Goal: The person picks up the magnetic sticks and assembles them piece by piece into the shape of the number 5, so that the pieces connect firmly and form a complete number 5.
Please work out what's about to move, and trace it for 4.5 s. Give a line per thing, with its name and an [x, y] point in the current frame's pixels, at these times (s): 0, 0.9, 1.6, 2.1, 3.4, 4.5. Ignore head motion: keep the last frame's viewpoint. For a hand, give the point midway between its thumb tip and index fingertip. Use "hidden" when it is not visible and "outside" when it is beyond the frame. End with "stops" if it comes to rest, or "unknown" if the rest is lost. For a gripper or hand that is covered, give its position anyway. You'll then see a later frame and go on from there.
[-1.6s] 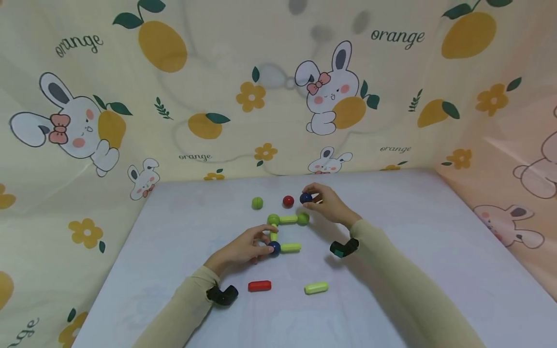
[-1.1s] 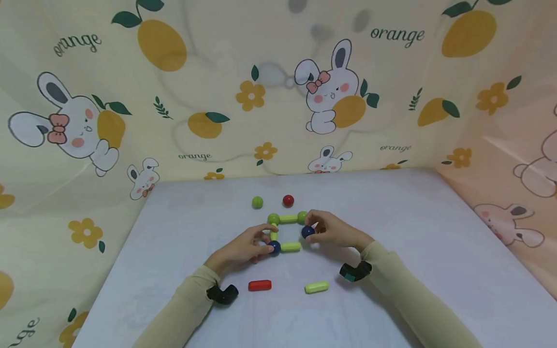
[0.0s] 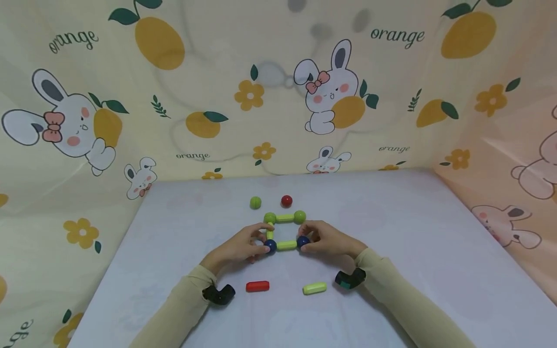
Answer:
lime green magnetic stick: [314, 288] [314, 288] [314, 288] [314, 288] [307, 259] [302, 253]
right hand: [305, 243] [303, 238] [303, 232] [311, 233] [308, 252] [303, 240]

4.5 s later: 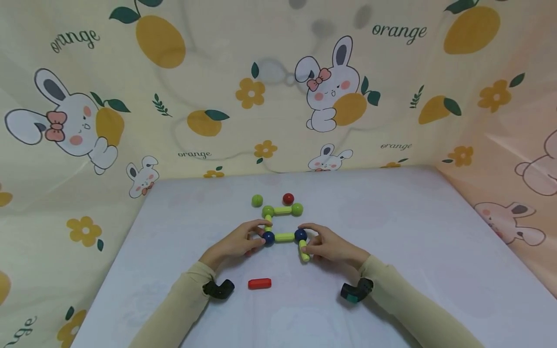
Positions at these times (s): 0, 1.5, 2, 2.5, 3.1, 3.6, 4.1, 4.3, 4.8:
green magnetic ball: [257, 200] [257, 200] [257, 200] [257, 200] [257, 200] [256, 201] [253, 205] [251, 208] [263, 212]
left hand: [274, 233] [273, 233] [273, 232] [264, 218] [261, 195] [264, 200] [260, 204] [259, 206] [270, 212]

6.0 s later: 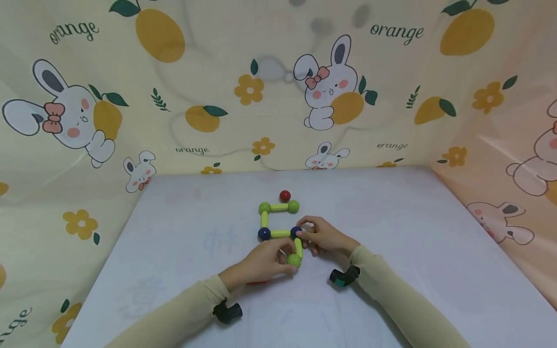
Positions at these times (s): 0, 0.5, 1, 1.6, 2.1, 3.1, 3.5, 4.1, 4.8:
red magnetic stick: [255, 279] [255, 279] [255, 279] [255, 279] [255, 279] [257, 277] [265, 271] [281, 266] [283, 263]
left hand: [302, 262] [305, 265] [304, 266] [302, 260] [286, 252] [266, 278] [275, 272] [289, 266] [292, 265]
right hand: [301, 231] [301, 231] [301, 232] [301, 231] [301, 231] [301, 231] [303, 232] [307, 264] [306, 262]

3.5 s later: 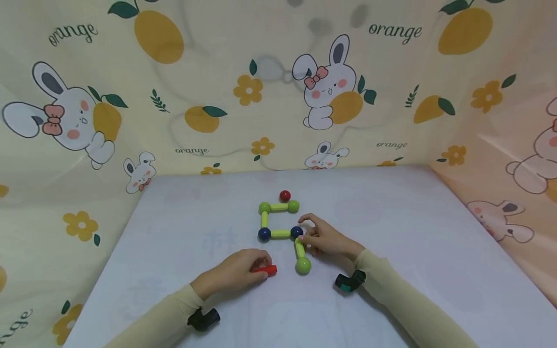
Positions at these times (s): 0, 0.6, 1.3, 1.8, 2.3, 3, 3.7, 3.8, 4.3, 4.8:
red magnetic stick: [265, 271] [281, 265] stops
red magnetic ball: [285, 196] [285, 196] [285, 196] [285, 196] [285, 196] [285, 196] [284, 194] [283, 195] [280, 191] [268, 192]
left hand: [275, 271] [289, 266] [293, 264] [294, 265] [293, 255] [289, 204] [293, 195] [292, 195] [287, 192] [276, 190]
right hand: [302, 231] [307, 264] stops

